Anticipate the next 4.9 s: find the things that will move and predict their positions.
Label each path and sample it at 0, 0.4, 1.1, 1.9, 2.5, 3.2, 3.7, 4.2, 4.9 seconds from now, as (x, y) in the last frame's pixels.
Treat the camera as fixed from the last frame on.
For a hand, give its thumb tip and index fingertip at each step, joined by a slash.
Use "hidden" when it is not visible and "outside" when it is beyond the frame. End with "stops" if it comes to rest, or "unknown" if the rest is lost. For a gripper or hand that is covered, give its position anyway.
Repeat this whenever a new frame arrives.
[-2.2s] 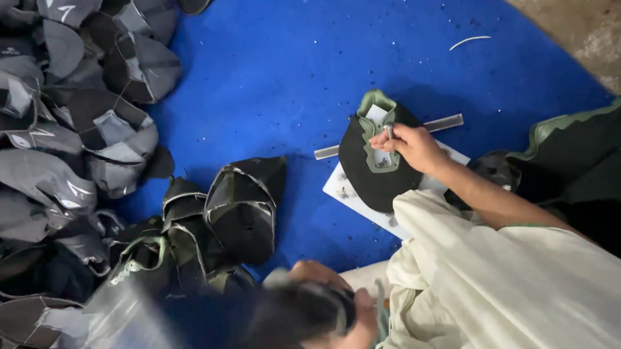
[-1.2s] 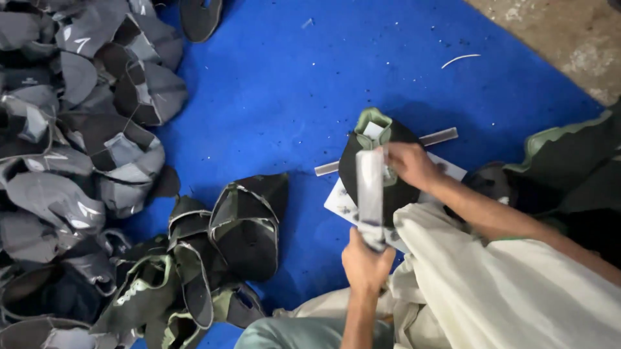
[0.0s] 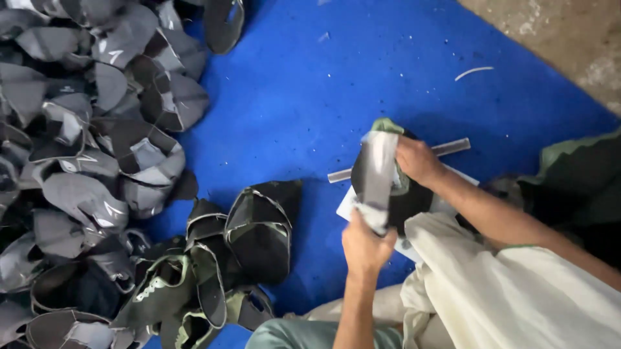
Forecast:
flat metal bar with taped handle: (376, 186) (333, 237) (355, 227) (260, 274) (280, 256) (288, 327) (358, 298) (364, 281) (364, 281)
small metal hole punch: (389, 146) (375, 163) (385, 155) (376, 149) (379, 137) (377, 135) (440, 119) (447, 121) (511, 170)
black shoe upper with green trim: (393, 179) (393, 179) (393, 179) (393, 179) (393, 179) (393, 179) (393, 179) (374, 134) hidden
left hand: (390, 226)/(367, 210) (371, 279)/(352, 274) (378, 270)/(360, 258) (360, 271)/(335, 267) (364, 269)/(306, 262) (357, 258)/(320, 248) (361, 330)/(333, 308) (347, 158)/(336, 138) (382, 242)/(377, 224)
right hand: (391, 146)/(384, 139) (371, 168)/(370, 171) (379, 158)/(376, 162) (371, 154)/(369, 157) (372, 141)/(370, 145) (373, 138)/(369, 138) (438, 112)/(428, 113) (443, 124)/(433, 119) (497, 174)/(511, 126)

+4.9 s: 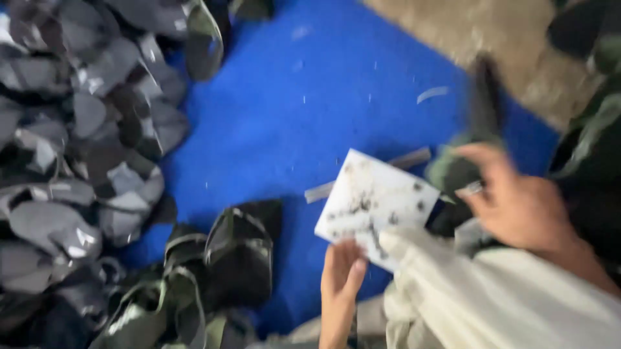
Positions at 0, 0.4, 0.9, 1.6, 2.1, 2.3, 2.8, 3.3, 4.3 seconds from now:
flat metal bar with taped handle: (348, 305) (348, 305) (348, 305) (348, 305) (348, 305) (348, 305) (348, 305) (349, 305) (371, 244)
small metal hole punch: (472, 189) (409, 186) (385, 175) (422, 169) (388, 164) (385, 170) (390, 175) (396, 179) hidden
black shoe upper with green trim: (471, 141) (340, 216) (362, 179) (352, 170) (357, 166) (366, 169) (371, 194) stops
left hand: (361, 261)/(356, 244) (325, 224)/(322, 220) (334, 206)/(351, 196) (336, 209)/(311, 189) (343, 190)/(318, 167) (344, 199)/(350, 180) (371, 250)/(375, 224) outside/(336, 301) (382, 283)/(362, 277)
right hand: (460, 193)/(467, 150) (386, 209)/(386, 180) (399, 177)/(368, 160) (433, 172)/(415, 162) (382, 178)/(375, 134) (392, 188)/(374, 165) (408, 240)/(391, 216) (392, 185)/(385, 182) (385, 203)/(375, 197)

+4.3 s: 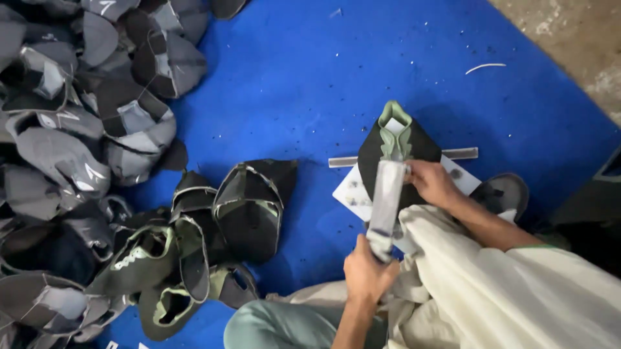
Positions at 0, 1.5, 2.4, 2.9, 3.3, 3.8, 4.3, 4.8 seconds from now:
flat metal bar with taped handle: (385, 211) (375, 202) (324, 193) (367, 201) (286, 249) (350, 208) (359, 209) (370, 191)
small metal hole punch: hidden (413, 124) (403, 117) (439, 101) (378, 154) (387, 139) (383, 157) (380, 153)
left hand: (392, 251)/(372, 242) (392, 244)/(374, 232) (383, 244)/(354, 228) (383, 250)/(365, 239) (373, 283)/(321, 265) (375, 254)/(354, 239) (376, 245)/(357, 233) (378, 239)/(356, 232)
right hand: (406, 171)/(397, 163) (407, 125)/(406, 128) (398, 117)/(393, 120) (437, 94)/(429, 100) (374, 159)/(368, 161) (386, 139)/(378, 143) (383, 159)/(379, 150) (380, 150)/(374, 145)

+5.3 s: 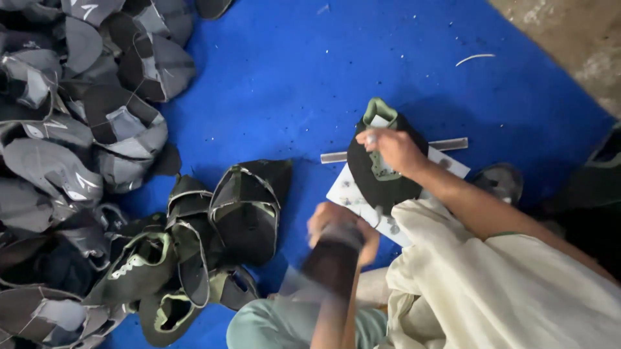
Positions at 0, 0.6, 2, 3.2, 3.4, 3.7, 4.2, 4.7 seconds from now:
flat metal bar with taped handle: (325, 271) (307, 299) (348, 253) (348, 253) (348, 253) (349, 253) (349, 251) (347, 265)
small metal hole punch: (372, 142) (377, 116) hidden (400, 86) (412, 167) (410, 196) (421, 139) (385, 146)
black shoe upper with green trim: hidden hidden outside (375, 106) (382, 156) stops
left hand: (366, 220)/(346, 216) (358, 231)/(329, 232) (314, 275)/(318, 258) (344, 124)/(352, 100) (359, 188)/(369, 170) (377, 223)/(385, 195) (369, 256)/(358, 223) (364, 308)/(342, 275)
right hand: (375, 136)/(366, 134) (374, 120)/(371, 118) (610, 145)/(612, 150) (416, 93)/(387, 78) (433, 171)/(398, 152) (428, 200)/(398, 178) (412, 148)/(405, 146) (386, 152)/(382, 154)

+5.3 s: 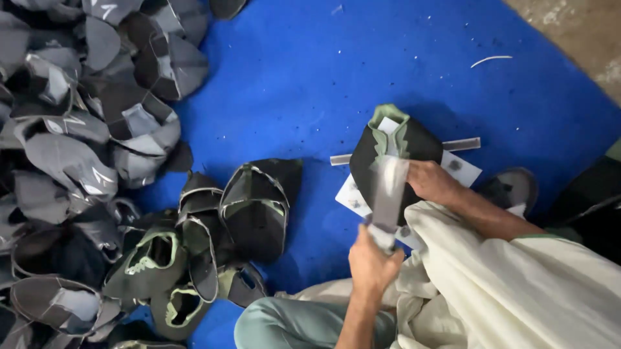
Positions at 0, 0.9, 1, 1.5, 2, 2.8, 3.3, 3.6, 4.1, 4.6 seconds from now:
flat metal bar with taped handle: (387, 204) (365, 207) (348, 206) (369, 201) (384, 186) (362, 211) (250, 311) (368, 207) (319, 315) (283, 316)
small metal hole punch: (402, 144) (411, 131) (402, 129) (409, 127) (413, 121) (419, 111) (378, 159) (377, 159) (375, 159) (378, 138)
left hand: (397, 247)/(373, 234) (388, 248)/(370, 240) (382, 247)/(360, 237) (391, 241)/(369, 222) (399, 230)/(375, 218) (382, 249)/(365, 233) (358, 302)/(305, 283) (376, 249)/(359, 244) (365, 263)/(352, 255) (361, 252)/(324, 242)
right hand: (400, 173)/(390, 168) (403, 134)/(396, 137) (401, 126)/(394, 129) (399, 127)/(395, 129) (396, 134)/(389, 130) (417, 103)/(412, 109) (377, 165)/(369, 166) (384, 176)/(373, 170) (375, 161)/(367, 162) (375, 140)/(370, 142)

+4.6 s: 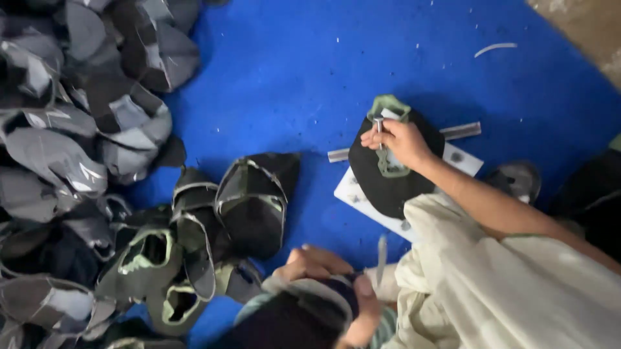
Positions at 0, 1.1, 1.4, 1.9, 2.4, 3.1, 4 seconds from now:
flat metal bar with taped handle: (286, 322) (331, 193) (335, 206) (358, 257) stops
small metal hole punch: (379, 132) (386, 110) (380, 128) (451, 113) (506, 90) hidden (425, 171)
black shoe upper with green trim: (395, 160) (395, 160) (395, 160) (395, 160) (216, 145) outside outside
black shoe upper with green trim: hidden hidden hidden hidden hidden (461, 156) (389, 156)
left hand: (366, 253)/(328, 244) (375, 234)/(348, 224) (371, 206)/(354, 203) (354, 239)/(328, 224) (272, 194)/(277, 195) (407, 176)/(376, 135) (362, 184)/(368, 170)
right hand: (376, 135)/(370, 136) (382, 108)/(377, 113) (378, 128)/(370, 125) (444, 118)/(435, 112) (501, 89)/(491, 85) (402, 240)/(413, 233) (437, 165)/(408, 145)

